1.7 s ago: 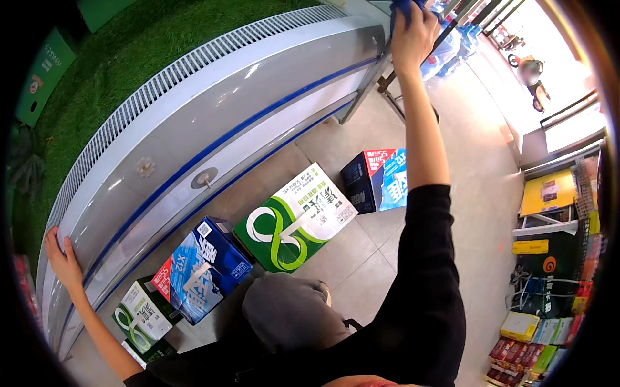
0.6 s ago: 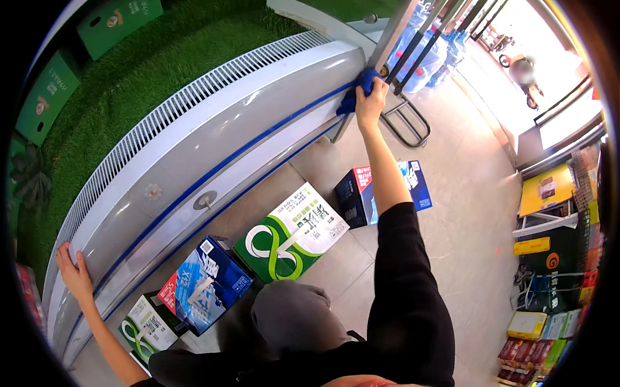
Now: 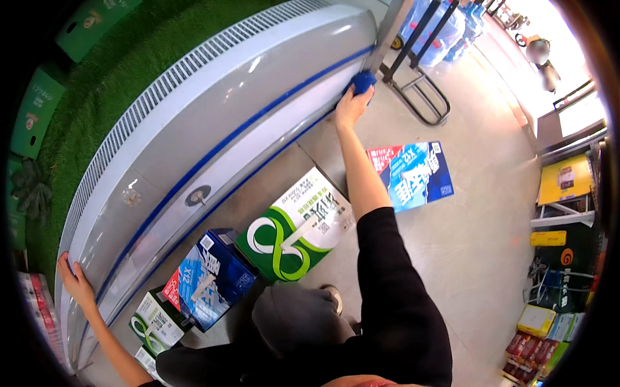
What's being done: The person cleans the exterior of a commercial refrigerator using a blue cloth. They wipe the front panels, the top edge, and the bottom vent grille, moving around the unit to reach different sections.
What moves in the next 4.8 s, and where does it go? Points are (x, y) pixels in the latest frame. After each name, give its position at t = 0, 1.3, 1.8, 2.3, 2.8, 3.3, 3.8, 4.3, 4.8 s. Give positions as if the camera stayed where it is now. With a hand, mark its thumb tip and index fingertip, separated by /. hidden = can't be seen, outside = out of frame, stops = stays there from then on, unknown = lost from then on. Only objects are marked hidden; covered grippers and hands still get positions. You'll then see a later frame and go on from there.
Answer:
blue cloth: (362, 82) (345, 118) (360, 84) (284, 144) (268, 153) (182, 233) (198, 214) (129, 282) (142, 301)
left hand: (72, 262)/(64, 252) (68, 273)/(61, 263) (70, 269)/(62, 259) (72, 261)/(64, 251) (76, 252)/(67, 246) (81, 250)/(70, 253) (118, 296)/(104, 291) (142, 296)/(138, 297) (130, 309)/(132, 306)
right hand: (354, 84)/(369, 81) (350, 106)/(344, 100) (376, 75)/(375, 71) (279, 149)/(288, 138) (267, 165)/(264, 152) (191, 245)/(182, 236) (208, 222)/(197, 216) (145, 285)/(141, 282) (143, 306)/(133, 286)

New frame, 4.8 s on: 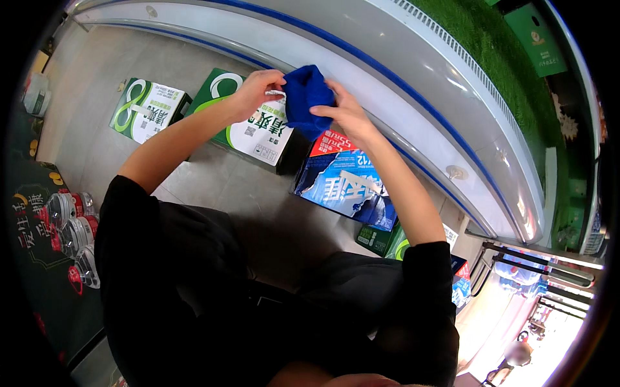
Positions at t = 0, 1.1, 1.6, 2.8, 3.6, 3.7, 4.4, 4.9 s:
blue cloth: (307, 99) (265, 60) (309, 81) (243, 51) (239, 53) (209, 49) (261, 59) (195, 35)
left hand: (283, 78)/(286, 80) (255, 80)/(272, 70) (304, 96)/(319, 86) (229, 58)/(237, 46) (236, 60)/(239, 48) (206, 45)/(207, 35) (246, 47)/(236, 41) (181, 40)/(184, 43)
right hand: (313, 105)/(318, 82) (446, 45)/(452, 49) (451, 47)/(454, 50) (456, 55)/(458, 54) (459, 56)/(461, 53) (462, 57)/(464, 54) stops

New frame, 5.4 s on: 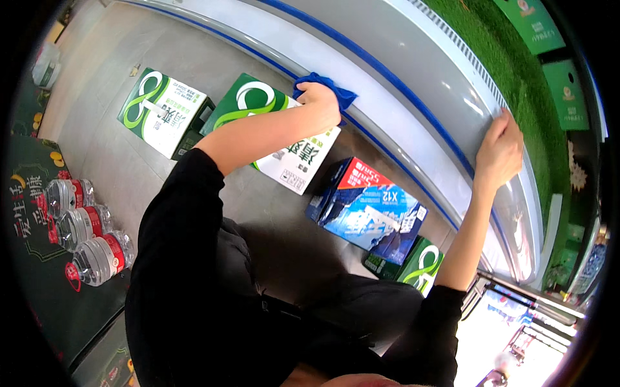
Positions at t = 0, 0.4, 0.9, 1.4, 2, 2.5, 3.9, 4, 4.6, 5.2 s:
blue cloth: (327, 89) (330, 88) (356, 126) (424, 207) (437, 213) (460, 243) (461, 259) (469, 262) (452, 260) (484, 269)
blue and red beer carton: (368, 210) (368, 210) (360, 217) (347, 230) stops
left hand: (289, 88)/(300, 96) (300, 86)/(313, 98) (362, 124)/(370, 126) (427, 202)/(435, 205) (444, 223)/(439, 214) (504, 160)/(522, 144) (507, 162)/(518, 142) stops
right hand: (503, 112)/(503, 109) (455, 160)/(456, 155) (396, 213)/(411, 217) (403, 249)/(400, 248) (436, 211)/(433, 205) (473, 247)/(474, 244) (476, 264)/(476, 263) (478, 266)/(476, 268) (460, 263)/(457, 266) (488, 269)/(489, 274)

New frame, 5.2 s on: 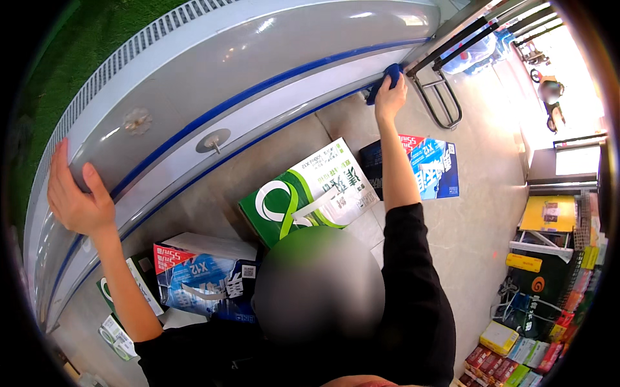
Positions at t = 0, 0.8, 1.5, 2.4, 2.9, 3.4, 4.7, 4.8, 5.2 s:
blue cloth: (387, 79) (223, 127) (105, 227) (62, 257) (122, 177) (83, 284) (114, 269) (122, 283) (116, 277)
left hand: (82, 159)/(65, 139) (99, 165)/(67, 146) (140, 260)/(121, 247) (90, 264)/(67, 265) (59, 257)/(40, 256) (50, 288)/(39, 279) (89, 269)/(106, 255) (84, 274)/(97, 257) (90, 283)/(65, 245)
right hand: (388, 75)/(399, 73) (214, 140)/(224, 116) (123, 226)/(104, 231) (43, 248)/(34, 245) (86, 137)/(69, 122) (80, 279)/(66, 277) (82, 245)/(91, 236) (94, 256)/(99, 249) (103, 256)/(105, 244)

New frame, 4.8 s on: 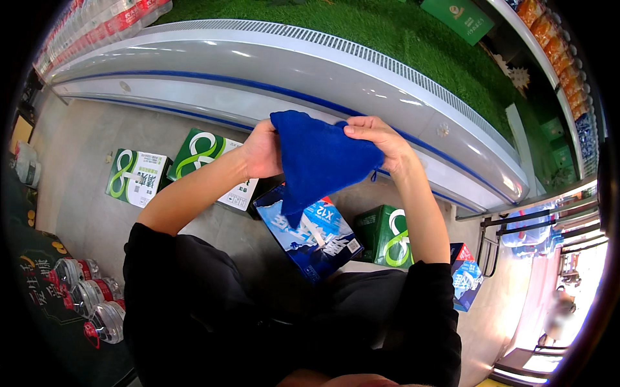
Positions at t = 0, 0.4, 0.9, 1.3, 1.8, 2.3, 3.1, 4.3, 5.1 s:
blue cloth: (320, 158) (314, 149) (323, 98) (331, 131) (351, 118) (384, 97) (501, 169) (518, 170) (326, 62)
left hand: (294, 114)/(322, 125) (297, 124)/(297, 85) (265, 86)/(267, 54) (306, 116)/(321, 106) (332, 70)/(344, 76) (347, 55)/(336, 45) (345, 58)/(346, 45) (264, 60)/(251, 47) (264, 56)/(244, 42)
right hand: (347, 126)/(338, 127) (341, 133)/(333, 129) (397, 95)/(388, 88) (351, 118)/(340, 123) (391, 110)/(372, 107) (373, 84)/(395, 71) (509, 158)/(509, 158) (518, 163)/(524, 161) (310, 70)/(305, 56)

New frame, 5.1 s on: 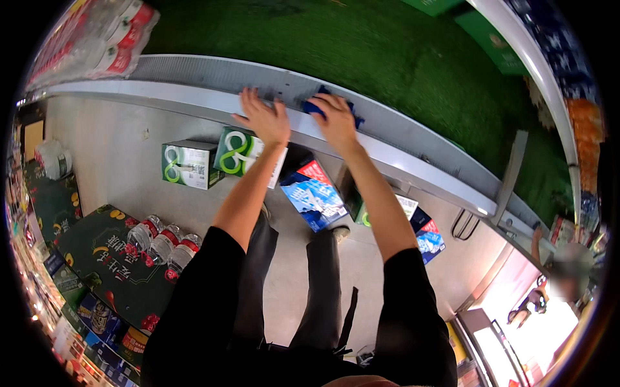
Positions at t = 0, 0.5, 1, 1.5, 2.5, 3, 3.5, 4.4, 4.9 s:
blue cloth: (329, 106) (256, 81) (195, 70) (161, 71) (225, 44) (216, 25) (303, 54) (266, 58) (382, 180)
left hand: (275, 100)/(254, 88) (143, 91)/(145, 108) (152, 86)/(144, 106) (150, 87)/(144, 105) (156, 82)/(144, 110) (153, 82)/(140, 109) (152, 81)/(141, 109) (154, 80)/(141, 108) (255, 59)/(251, 59)
right hand: (315, 115)/(311, 101) (259, 89)/(243, 83) (197, 74)/(185, 71) (165, 69)/(157, 62) (232, 50)/(222, 41) (211, 39)/(216, 24) (307, 66)/(302, 49) (268, 64)/(271, 50) (386, 175)/(385, 166)

